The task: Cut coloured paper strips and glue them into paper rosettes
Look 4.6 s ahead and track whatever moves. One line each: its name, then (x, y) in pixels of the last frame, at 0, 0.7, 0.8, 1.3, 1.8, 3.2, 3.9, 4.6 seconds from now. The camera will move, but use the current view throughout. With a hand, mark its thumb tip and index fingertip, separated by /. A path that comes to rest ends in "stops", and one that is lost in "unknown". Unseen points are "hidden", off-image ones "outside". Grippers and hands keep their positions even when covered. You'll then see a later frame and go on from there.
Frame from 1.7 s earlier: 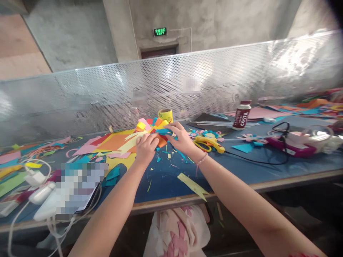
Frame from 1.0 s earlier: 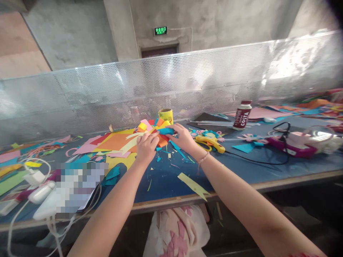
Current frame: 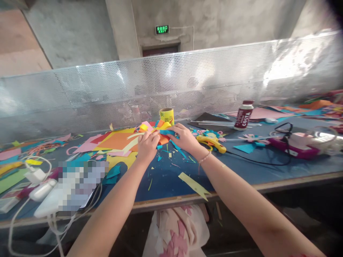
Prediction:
multicoloured paper rosette: (157, 132) (160, 132) (161, 132) (162, 136) (163, 133) (168, 153) (167, 155) (167, 155)
yellow hot glue gun: (212, 142) (212, 142) (212, 142) (212, 142) (212, 142) (212, 130) (178, 141) (177, 144)
left hand: (156, 139)/(160, 139) (160, 141)/(162, 144) (161, 142)/(163, 144) (159, 140)/(165, 141) (159, 136)/(155, 133) (162, 151)/(163, 151) stops
right hand: (168, 135)/(164, 131) (170, 132)/(168, 127) (169, 134)/(168, 130) (169, 133)/(166, 134) (170, 138)/(171, 117) (209, 133)/(213, 131) (183, 146)/(185, 140) (184, 146)/(184, 143)

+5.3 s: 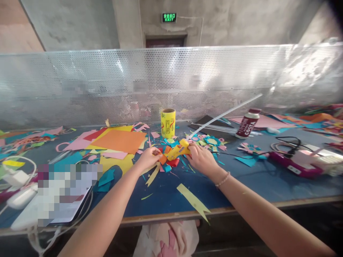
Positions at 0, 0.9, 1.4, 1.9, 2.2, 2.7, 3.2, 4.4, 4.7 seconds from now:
yellow hot glue gun: (178, 150) (182, 146) (185, 143) (190, 141) (195, 137) (197, 136) (184, 144) stops
right hand: (186, 153)/(187, 152) (188, 150)/(192, 148) (191, 147)/(195, 143) (191, 145)/(197, 141) (194, 143)/(202, 139) (195, 142)/(202, 138) (188, 149)/(191, 145) stops

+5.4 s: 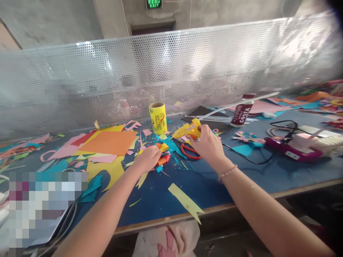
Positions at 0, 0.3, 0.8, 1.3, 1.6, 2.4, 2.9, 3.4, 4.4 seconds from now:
yellow hot glue gun: (188, 130) (190, 129) (190, 129) (191, 129) (191, 130) (179, 138) (170, 143) (169, 144) (166, 146)
left hand: (162, 151)/(160, 161) (156, 144)/(160, 150) (157, 145)/(161, 154) (158, 153)/(157, 151) (158, 156)/(162, 159) (164, 151)/(162, 149) (157, 149)/(157, 155) (154, 151)/(157, 154) (158, 151)/(159, 153)
right hand: (189, 136)/(196, 132) (190, 135)/(198, 131) (190, 135)/(198, 131) (192, 135)/(199, 131) (191, 136)/(198, 132) (184, 144)/(186, 136) (178, 146)/(178, 146) stops

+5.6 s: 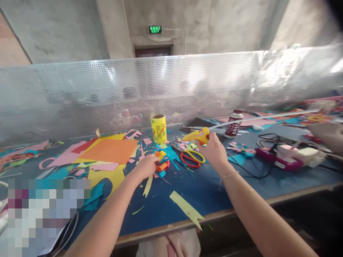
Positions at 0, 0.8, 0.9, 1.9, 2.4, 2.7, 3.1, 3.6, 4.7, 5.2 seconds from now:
multicoloured paper rosette: (159, 163) (160, 162) (159, 163) (156, 156) (154, 144) (152, 143) (159, 151) (161, 156) (161, 160) (157, 149)
yellow hot glue gun: (198, 136) (206, 138) (210, 141) (215, 144) (215, 144) (215, 144) (215, 144) hidden hidden hidden
left hand: (154, 164)/(160, 166) (152, 162)/(157, 163) (159, 176)/(159, 162) (154, 167)/(154, 154) unknown
right hand: (198, 142)/(205, 138) (210, 139)/(212, 143) (214, 141)/(215, 144) (172, 144)/(171, 145) (172, 143)/(171, 144) (169, 139)/(165, 140) (170, 139)/(167, 136) (170, 137)/(171, 143) (169, 143)/(168, 141) (165, 145)/(164, 141)

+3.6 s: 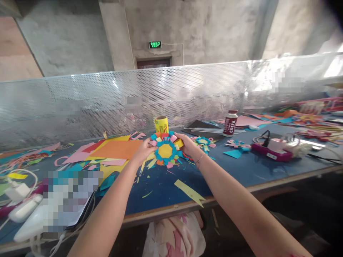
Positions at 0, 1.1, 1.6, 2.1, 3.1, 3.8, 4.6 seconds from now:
multicoloured paper rosette: (166, 150) (166, 153) (162, 143) (164, 147) (161, 149) stops
left hand: (159, 147)/(157, 140) (159, 149)/(158, 141) (155, 143)/(152, 136) (142, 133)/(152, 138) (154, 143)/(149, 136) (145, 136)/(149, 135) (148, 139)/(146, 140)
right hand: (173, 134)/(174, 139) (172, 139)/(171, 137) (169, 139)/(167, 137) (169, 144)/(167, 136) (168, 141)/(165, 136) (168, 144)/(168, 138) (167, 145)/(166, 139)

